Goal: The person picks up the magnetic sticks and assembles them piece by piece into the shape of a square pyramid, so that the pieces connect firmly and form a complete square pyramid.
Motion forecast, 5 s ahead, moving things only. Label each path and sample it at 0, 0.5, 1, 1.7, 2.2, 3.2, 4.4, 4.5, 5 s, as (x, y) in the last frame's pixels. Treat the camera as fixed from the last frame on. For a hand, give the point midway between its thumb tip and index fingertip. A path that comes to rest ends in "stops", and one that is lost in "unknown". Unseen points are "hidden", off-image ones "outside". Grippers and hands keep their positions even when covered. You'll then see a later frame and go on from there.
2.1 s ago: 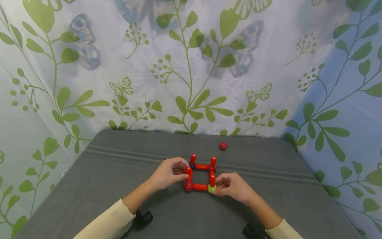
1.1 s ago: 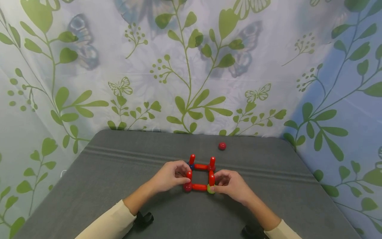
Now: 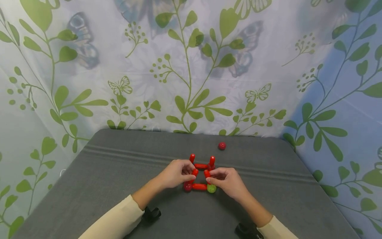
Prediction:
left hand: (198, 177) (194, 159) (198, 165) (198, 167) (191, 167) (190, 187) stops
right hand: (210, 179) (217, 161) (209, 166) (209, 167) (215, 163) (227, 144) (224, 146) (224, 146) (221, 151)

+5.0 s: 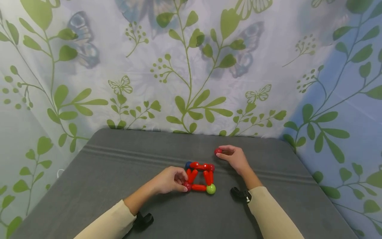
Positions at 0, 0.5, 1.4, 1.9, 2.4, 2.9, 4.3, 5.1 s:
red magnetic ball: (218, 152) (208, 158) (202, 164) (202, 164) (200, 167) stops
left hand: (189, 188) (189, 188) (189, 186) (189, 186) (190, 180) (196, 178) (198, 167) (198, 168)
right hand: (220, 152) (211, 159) (203, 165) (204, 166) (211, 169) (206, 180) (206, 168) (203, 166)

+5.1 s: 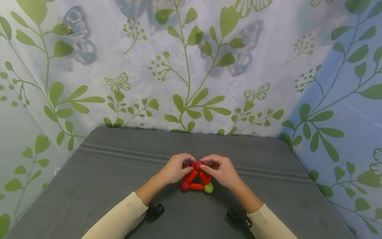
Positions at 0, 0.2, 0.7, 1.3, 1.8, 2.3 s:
right hand: (203, 166) (203, 166) (206, 171) (206, 177) stops

